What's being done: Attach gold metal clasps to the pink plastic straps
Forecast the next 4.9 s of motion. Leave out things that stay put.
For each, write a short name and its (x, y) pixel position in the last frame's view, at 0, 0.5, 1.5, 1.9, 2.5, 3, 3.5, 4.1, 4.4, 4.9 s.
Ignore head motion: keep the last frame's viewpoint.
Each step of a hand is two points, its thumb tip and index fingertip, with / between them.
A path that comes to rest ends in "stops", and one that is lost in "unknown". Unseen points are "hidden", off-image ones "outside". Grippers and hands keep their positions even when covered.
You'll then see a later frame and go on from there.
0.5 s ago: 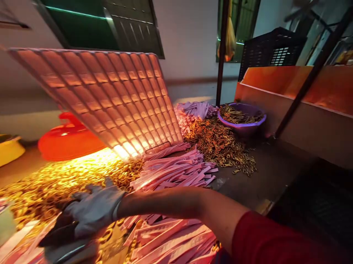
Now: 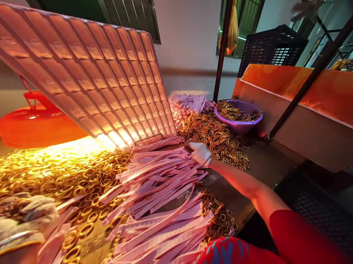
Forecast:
handful of gold rings: hidden (169, 187) (190, 196) (194, 210) (158, 211) (170, 206) (171, 213) (182, 226) (166, 238) (156, 244)
pink plastic strap: hidden hidden hidden hidden hidden hidden (185, 188) (186, 197) (192, 216) (193, 208)
gold metal clasp: hidden hidden (198, 184) (199, 194) (182, 201) (193, 190) (204, 179) (210, 183) (235, 186) (221, 192)
right hand: (186, 149)/(182, 149) (221, 151)/(219, 153) (196, 195)/(189, 190) (211, 206)/(201, 203) (191, 199)/(188, 198) (203, 189)/(200, 187) (203, 177)/(200, 181) (211, 189)/(209, 196) (236, 194)/(233, 203) (240, 194)/(237, 199)

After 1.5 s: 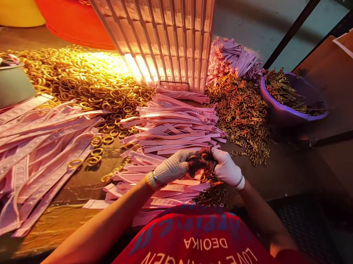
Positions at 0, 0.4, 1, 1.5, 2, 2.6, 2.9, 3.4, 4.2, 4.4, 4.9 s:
handful of gold rings: (195, 163) (194, 177) (161, 159) (173, 160) (172, 166) (178, 183) (161, 185) (152, 183) hidden hidden hidden
pink plastic strap: hidden hidden hidden hidden (192, 152) (193, 165) (191, 183) (194, 175) hidden hidden hidden
pink plastic strap: hidden hidden hidden hidden hidden hidden hidden hidden hidden (170, 142) (179, 143)
gold metal clasp: (208, 156) (205, 165) (186, 161) (200, 158) (216, 154) (225, 165) (250, 183) (231, 180) (203, 175) (205, 167) (204, 163)
left hand: (206, 165)/(204, 167) (203, 174)/(200, 176) (168, 149)/(172, 149) (168, 140)/(186, 149) (175, 154)/(181, 155) (185, 168)/(189, 168) (169, 173)/(178, 161) (154, 169)/(147, 176) unknown
right hand: (202, 165)/(196, 156) (211, 180)/(202, 172) (194, 163)/(192, 161) (208, 160)/(206, 156) (215, 151)/(209, 153) (223, 172)/(216, 177) (250, 194)/(240, 197) (248, 189)/(241, 191) (203, 180)/(197, 177) (210, 179)/(202, 173) (208, 166)/(206, 168)

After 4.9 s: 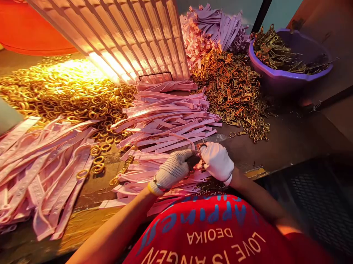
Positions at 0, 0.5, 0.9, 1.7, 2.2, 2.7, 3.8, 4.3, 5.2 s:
pink plastic strap: hidden hidden hidden hidden hidden hidden (179, 137) (176, 143) (176, 156)
gold metal clasp: (201, 149) (203, 149) (195, 152) (217, 151) hidden hidden hidden hidden hidden
gold metal clasp: hidden hidden hidden hidden hidden (228, 135) hidden (207, 145) (194, 154)
left hand: (202, 157)/(196, 164) (203, 155)/(194, 162) (193, 158)/(189, 163) (211, 131)/(217, 133) (213, 127)/(218, 127) unknown
right hand: (206, 151)/(205, 153) (212, 156)/(206, 155) (198, 155)/(199, 156) (246, 137)/(241, 134) (245, 140)/(240, 135) (231, 137)/(227, 133) unknown

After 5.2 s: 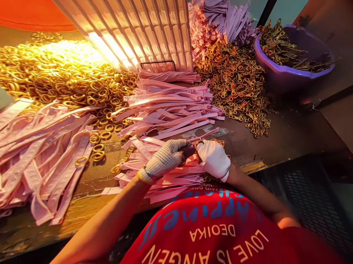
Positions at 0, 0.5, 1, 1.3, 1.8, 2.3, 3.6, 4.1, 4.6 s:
pink plastic strap: (179, 145) (180, 144) (181, 144) (186, 142) (182, 141) (182, 141) (182, 141) hidden hidden
gold metal clasp: hidden hidden hidden hidden hidden (206, 145) (207, 151) (216, 146) (225, 140)
left hand: (197, 150)/(189, 155) (198, 151)/(195, 155) (200, 154)/(197, 159) (192, 141)/(193, 146) (194, 144)/(199, 148) (209, 150)/(204, 158) (211, 152)/(203, 157) (220, 132)/(215, 135) (213, 135)/(209, 136)
right hand: (201, 147)/(201, 150) (206, 150)/(203, 148) (208, 157)/(203, 155) (215, 146)/(212, 143) (241, 123)/(240, 118) (204, 152)/(198, 143) (211, 160)/(211, 154) unknown

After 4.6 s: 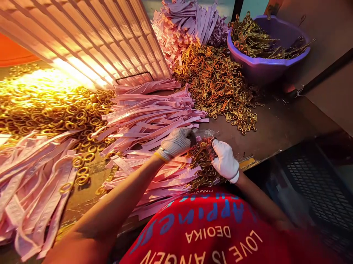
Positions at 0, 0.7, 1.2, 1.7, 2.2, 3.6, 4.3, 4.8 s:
pink plastic strap: (161, 147) (133, 169) (131, 171) (139, 168) (153, 160) hidden hidden hidden
pink plastic strap: hidden hidden hidden hidden hidden hidden (158, 142) (137, 156)
gold metal clasp: (208, 143) (182, 154) (179, 152) (183, 157) hidden hidden hidden hidden
gold metal clasp: hidden hidden hidden hidden hidden (187, 155) (201, 145) (187, 150)
left hand: (196, 140)/(192, 141) (176, 159)/(168, 167) (176, 163)/(173, 168) (177, 165)/(180, 168) (138, 160)/(147, 154) (182, 165)/(177, 171) (189, 134)/(191, 126) (178, 150)/(175, 159)
right hand: (211, 155)/(203, 143) (183, 155)/(186, 159) (190, 161)/(184, 157) (186, 161)/(186, 159) (213, 122)/(215, 122) (196, 166)/(189, 160) (203, 151)/(197, 145) (195, 159)/(189, 155)

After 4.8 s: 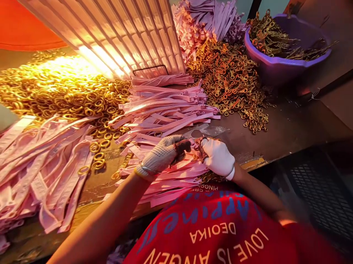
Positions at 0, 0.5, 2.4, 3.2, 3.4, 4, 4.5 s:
handful of gold rings: hidden hidden (166, 154) (177, 169) (176, 167) (173, 161) (171, 157)
gold metal clasp: hidden hidden hidden (224, 120) (207, 133) (192, 135) hidden
left hand: (194, 142)/(189, 151) (192, 153)/(190, 159) (170, 133)/(179, 142) (189, 149)/(190, 157) (185, 148)/(182, 160) (185, 151)/(184, 156) (182, 139)/(178, 149)
right hand: (206, 153)/(200, 149) (203, 150)/(200, 151) (248, 117)/(248, 114) (221, 124)/(215, 120) (208, 137)/(203, 133) (194, 146)/(189, 137) (197, 167)/(201, 165)

